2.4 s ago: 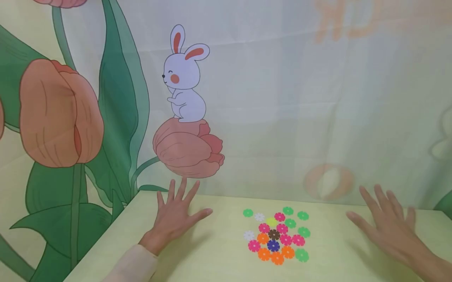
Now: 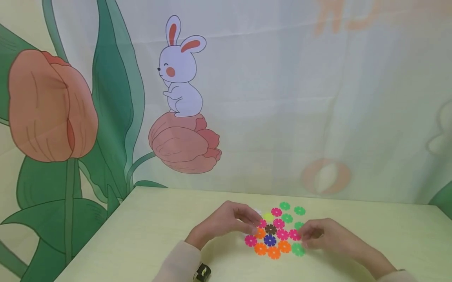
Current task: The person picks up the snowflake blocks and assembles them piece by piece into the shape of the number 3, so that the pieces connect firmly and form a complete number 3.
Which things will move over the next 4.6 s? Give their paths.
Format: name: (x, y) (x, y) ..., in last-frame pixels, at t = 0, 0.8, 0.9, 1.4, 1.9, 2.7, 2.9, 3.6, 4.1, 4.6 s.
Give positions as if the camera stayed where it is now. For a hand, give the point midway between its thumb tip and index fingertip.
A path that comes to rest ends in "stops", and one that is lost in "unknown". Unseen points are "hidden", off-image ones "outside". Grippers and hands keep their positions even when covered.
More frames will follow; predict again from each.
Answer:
orange snowflake block: (261, 249) (261, 249) (261, 249) (261, 252) (263, 243) (270, 219) (271, 218) (273, 219) stops
green snowflake block: (298, 249) (298, 249) (298, 249) (297, 247) (297, 236) (288, 217) (287, 217) (284, 218) stops
left hand: (256, 220) (259, 238) (259, 239) (257, 242) (259, 234) (266, 211) (267, 210) stops
right hand: (294, 233) (292, 240) (292, 240) (293, 237) (293, 227) (288, 212) (286, 213) (283, 215) stops

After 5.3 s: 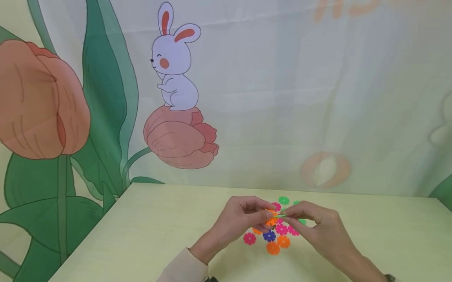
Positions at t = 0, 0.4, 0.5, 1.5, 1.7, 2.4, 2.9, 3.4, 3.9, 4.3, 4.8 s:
orange snowflake block: (272, 218) (268, 218) (268, 225) (260, 212) stops
green snowflake block: (280, 216) (280, 215) (279, 216) (271, 213) stops
orange snowflake block: (283, 242) (283, 242) (283, 242) (283, 242) (283, 242) (286, 243) (286, 224) (287, 209) (284, 210) stops
right hand: (279, 213) (278, 212) (277, 213) (279, 226) (278, 231) (280, 234) (285, 218) (285, 205) (284, 206) stops

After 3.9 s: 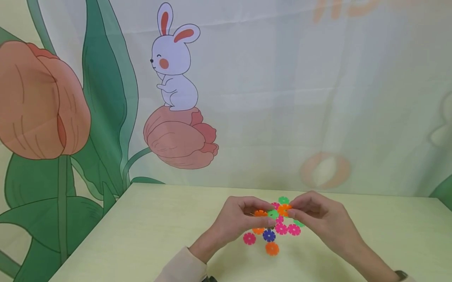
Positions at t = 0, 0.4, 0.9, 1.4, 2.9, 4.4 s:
orange snowflake block: (261, 213) (261, 214) (261, 214) (260, 212) (266, 224) (266, 226)

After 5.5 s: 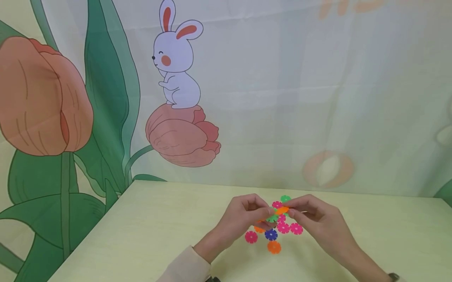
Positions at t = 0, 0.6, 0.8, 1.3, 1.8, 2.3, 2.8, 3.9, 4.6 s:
orange snowflake block: (282, 211) (277, 207) (276, 204) (276, 204) (277, 201) (276, 201) (276, 201) (277, 204) (278, 206)
pink snowflake block: (297, 228) (297, 228) (295, 233) (294, 233) (293, 233) (292, 229) (293, 200) stops
left hand: (269, 205) (266, 200) (265, 198) (265, 199) (269, 196) (269, 197) (270, 196) (271, 198) (272, 200)
right hand: (283, 204) (288, 217) (290, 221) (292, 225) (287, 226) (289, 220) (291, 195) (287, 194) (287, 195)

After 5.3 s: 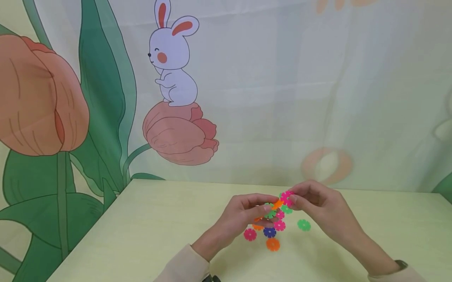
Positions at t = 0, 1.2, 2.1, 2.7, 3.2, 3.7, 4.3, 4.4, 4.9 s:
orange snowflake block: (258, 220) (258, 221) (257, 220) (257, 219) (260, 221) (259, 223) (261, 224) (265, 228) (267, 228)
pink snowflake block: (287, 198) (287, 200) (287, 199) (287, 198) (285, 199) (282, 203) (283, 202) (284, 203) (278, 201)
right hand: (283, 193) (284, 194) (284, 194) (285, 193) (282, 198) (280, 204) (279, 200) (279, 200) (285, 195)

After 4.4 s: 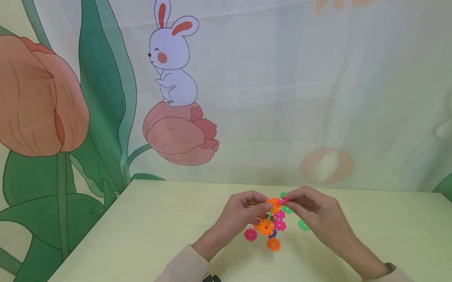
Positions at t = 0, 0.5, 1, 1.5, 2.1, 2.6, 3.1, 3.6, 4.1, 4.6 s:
orange snowflake block: (266, 227) (268, 227) (269, 227) (271, 226) (269, 227) (260, 228) (258, 226) (256, 224) (266, 234) (271, 247)
green snowflake block: (270, 215) (269, 214) (268, 215) (270, 215) (268, 215) (265, 218) (263, 216) (260, 214) (269, 224) (269, 235)
orange snowflake block: (274, 205) (271, 205) (268, 204) (267, 204) (267, 204) (267, 208) (267, 207) (266, 205) (272, 215) (266, 225)
pink snowflake block: (285, 202) (279, 200) (276, 196) (273, 194) (275, 196) (277, 204) (277, 204) (276, 203) (278, 205) (274, 217)
green snowflake block: (304, 225) (304, 225) (304, 225) (304, 224) (296, 204) (289, 198) (288, 200) (286, 201) (286, 201) (277, 206)
right hand: (280, 199) (285, 194) (294, 212) (294, 219) (292, 198) (289, 192) (288, 194) (285, 196) (284, 195) (276, 200)

